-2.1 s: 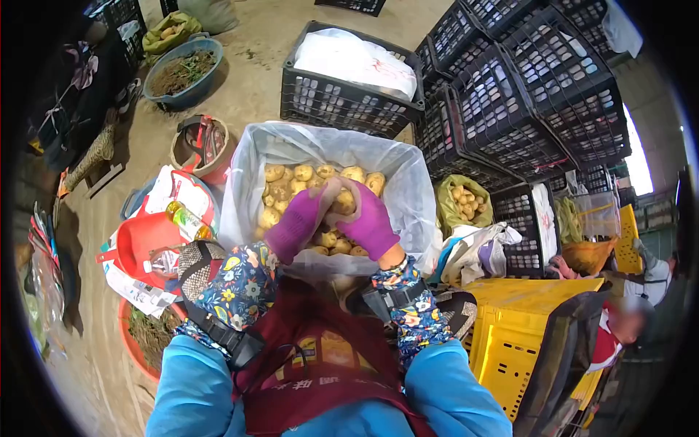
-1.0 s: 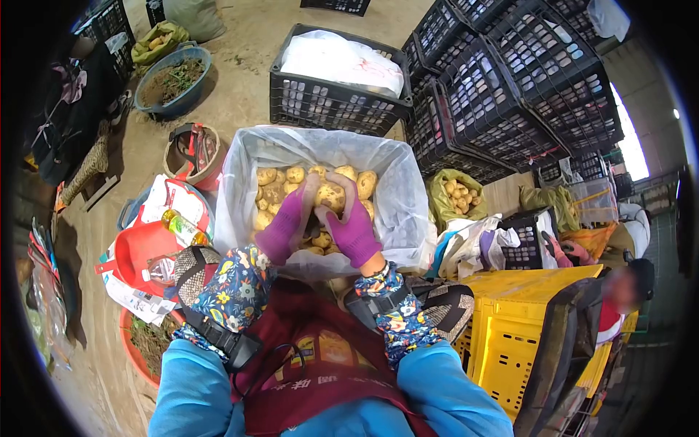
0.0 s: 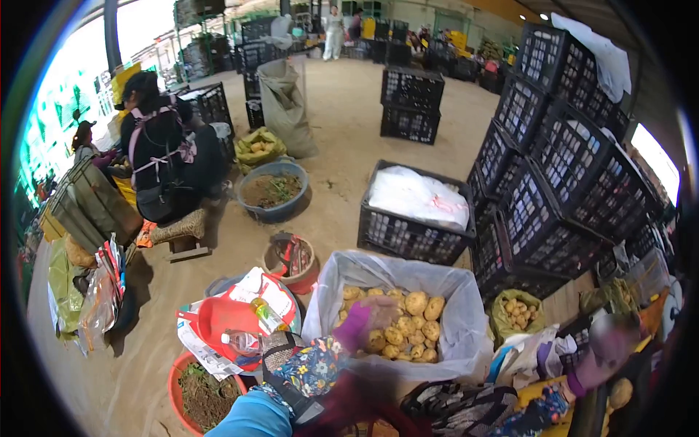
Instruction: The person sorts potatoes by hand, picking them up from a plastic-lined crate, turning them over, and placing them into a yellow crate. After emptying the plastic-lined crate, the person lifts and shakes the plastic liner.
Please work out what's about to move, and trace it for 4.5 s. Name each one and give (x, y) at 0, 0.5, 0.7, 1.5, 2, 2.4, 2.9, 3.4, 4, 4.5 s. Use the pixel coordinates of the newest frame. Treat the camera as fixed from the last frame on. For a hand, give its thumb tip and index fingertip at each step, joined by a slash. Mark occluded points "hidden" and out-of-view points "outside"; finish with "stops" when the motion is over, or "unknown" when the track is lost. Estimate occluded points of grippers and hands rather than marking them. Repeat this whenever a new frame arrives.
large oval potato: hidden hidden hidden (365, 285) (392, 318) (389, 321) (486, 310) hidden hidden hidden
speckled yellow potato: hidden hidden hidden hidden (410, 289) (413, 302) (511, 320) hidden hidden hidden
smooth oval potato: hidden hidden hidden hidden hidden hidden hidden hidden (389, 316) (363, 280)
left hand: (372, 302)/(390, 300) (347, 272)/(355, 271) (349, 267)/(357, 268) (356, 274)/(358, 267) (392, 305)/(400, 292) (396, 301)/(396, 290) (372, 275)/(379, 267) (369, 276)/(378, 269) (363, 267)/(363, 265) (358, 268)/(364, 269)
right hand: (631, 346)/(636, 336) (392, 326)/(397, 319) (387, 341)/(394, 327) (365, 343)/(370, 330) (420, 284)/(409, 272) (420, 298)/(410, 295) (516, 324)/(504, 303) (467, 279)/(457, 273) (388, 308)/(385, 319) (374, 337)/(370, 330)

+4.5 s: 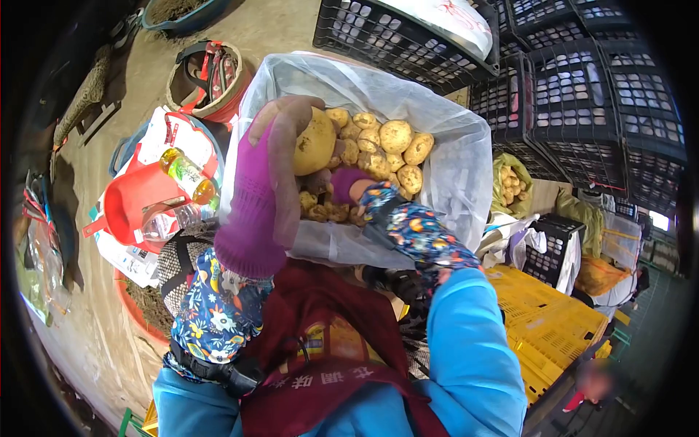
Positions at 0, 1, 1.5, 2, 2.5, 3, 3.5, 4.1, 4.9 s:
smooth oval potato: (311, 140) (320, 152) (329, 160) (349, 197) (316, 160) (419, 210) outside hidden hidden
smooth yellow potato: hidden (300, 86) (318, 99) (360, 141) (330, 115) (454, 174) outside hidden hidden
pair of small potatoes: hidden hidden (402, 133) (489, 175) outside hidden hidden hidden hidden
left hand: (296, 113)/(314, 107) (305, 92)/(318, 85) (314, 106)/(334, 103) (335, 125)/(389, 141) (340, 172)/(331, 108) (440, 215)/(460, 163) outside/(580, 436) unknown
right hand: (331, 191)/(325, 178) (344, 158)/(349, 142) (436, 122)/(389, 117) (528, 176)/(483, 156) unknown

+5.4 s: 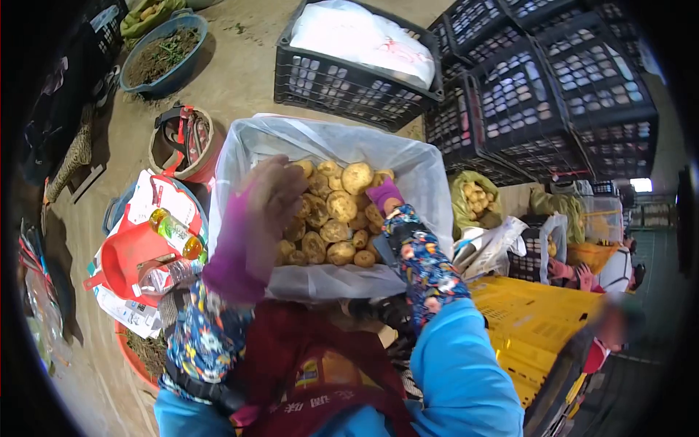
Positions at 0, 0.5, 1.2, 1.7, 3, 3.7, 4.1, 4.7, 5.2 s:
long grooved potato: (382, 178) (385, 183) (543, 350) hidden hidden hidden hidden hidden hidden
round pale potato: (357, 178) (357, 178) hidden hidden (363, 172) (380, 223) (395, 223) (594, 390) hidden
left hand: (273, 166)/(284, 156) (296, 160)/(305, 156) (331, 186)/(346, 164) (374, 174)/(374, 165) (321, 152)/(319, 152) (393, 262)/(393, 203) (383, 244)/(393, 207) (368, 196)/(377, 176) (341, 163)/(347, 152)
right hand: (366, 187)/(381, 175) (394, 196)/(397, 168) (549, 395)/(560, 340) unknown

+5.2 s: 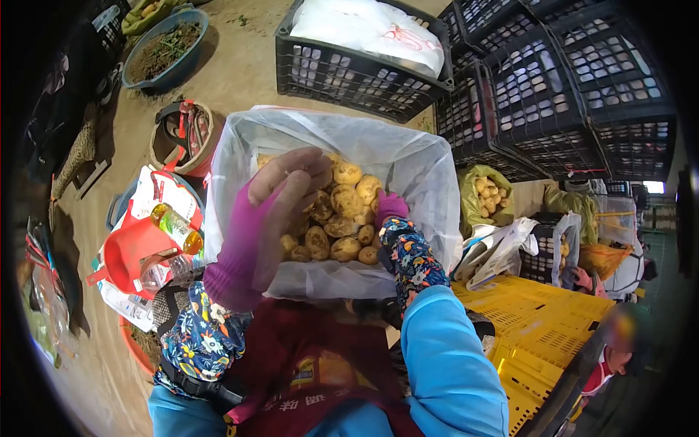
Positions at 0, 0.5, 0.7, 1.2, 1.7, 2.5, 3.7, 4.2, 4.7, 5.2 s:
large mottled potato: hidden (349, 191) (332, 192) (313, 184) (293, 165) (407, 270) hidden hidden hidden hidden
round mottled potato: hidden hidden hidden hidden (345, 186) (469, 252) hidden hidden hidden hidden
large golden potato: hidden hidden hidden hidden hidden hidden (340, 192) (353, 172) (291, 269) (299, 170)
left hand: (298, 170)/(313, 154) (346, 214)/(348, 187) (341, 230)/(329, 170) (327, 213)/(306, 163) (287, 170)/(295, 154) (375, 277)/(386, 233) (259, 164)/(288, 139) (274, 154)/(288, 148) (344, 234)/(330, 176) (301, 186)/(298, 146)
right hand: (371, 211)/(380, 193) (367, 197)/(355, 156) (355, 189)/(350, 171) (332, 199)/(341, 177) (354, 193)/(343, 171) (476, 287)/(436, 236) (411, 160)/(424, 149) (354, 195)/(371, 168) (343, 193)/(339, 168) (352, 210)/(353, 198)

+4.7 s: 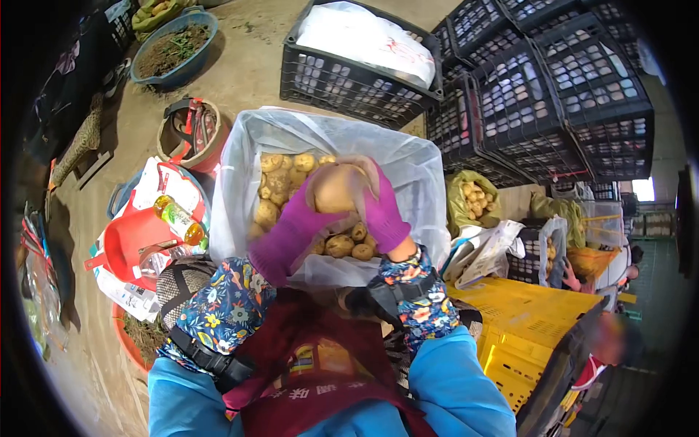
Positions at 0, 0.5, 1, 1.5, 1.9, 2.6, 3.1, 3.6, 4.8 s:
large golden potato: (335, 190) (321, 150) (337, 151) (403, 303) (617, 385) hidden hidden hidden hidden
round yellow potato: hidden hidden (385, 189) (367, 246) (590, 383) hidden hidden hidden hidden
plump yellow potato: hidden hidden hidden hidden hidden hidden (365, 203) (305, 167) (319, 188)
small brown potato: hidden hidden hidden hidden (375, 201) (375, 201) (367, 197) (357, 191) (384, 187)
left hand: (350, 211)/(337, 165) (320, 164)/(313, 136) (330, 164)/(319, 136) (350, 211)/(356, 171) (325, 194)/(335, 153) (312, 145)/(320, 123) (329, 159)/(329, 135) (325, 165)/(318, 148) (335, 210)/(319, 154)
right hand: (349, 179)/(346, 158) (347, 209)/(349, 198) (392, 176)/(379, 172) (388, 209)/(357, 195) (616, 373)/(630, 367) (366, 233)/(364, 216) (367, 199)/(361, 195) (346, 201)/(353, 191) (402, 179)/(392, 161)

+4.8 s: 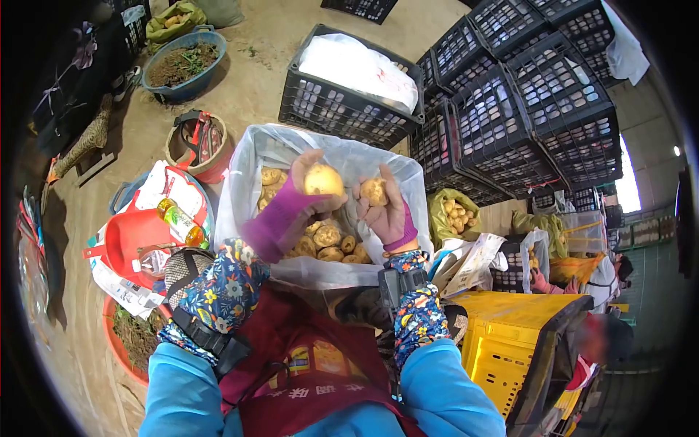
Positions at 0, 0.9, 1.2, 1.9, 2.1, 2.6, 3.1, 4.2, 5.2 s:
plump yellow potato: (323, 182) (303, 176) (301, 178) (553, 293) (582, 392) hidden hidden hidden hidden
pair of round potatoes: hidden hidden (350, 221) (558, 332) (588, 416) hidden hidden hidden hidden
oblong potato: hidden hidden hidden hidden hidden hidden hidden (343, 194) (331, 208)
left hand: (337, 198)/(323, 158) (303, 146)/(303, 134) (300, 173)/(308, 144) (302, 160)/(308, 148) (296, 166)/(301, 154) (272, 176)/(285, 156) (310, 173)/(313, 152) (304, 148)/(303, 149) (311, 173)/(320, 168)
right hand: (389, 184)/(380, 170) (347, 244)/(347, 237) (348, 208)/(337, 214) (584, 332)/(570, 301) (603, 426)/(600, 401) unknown

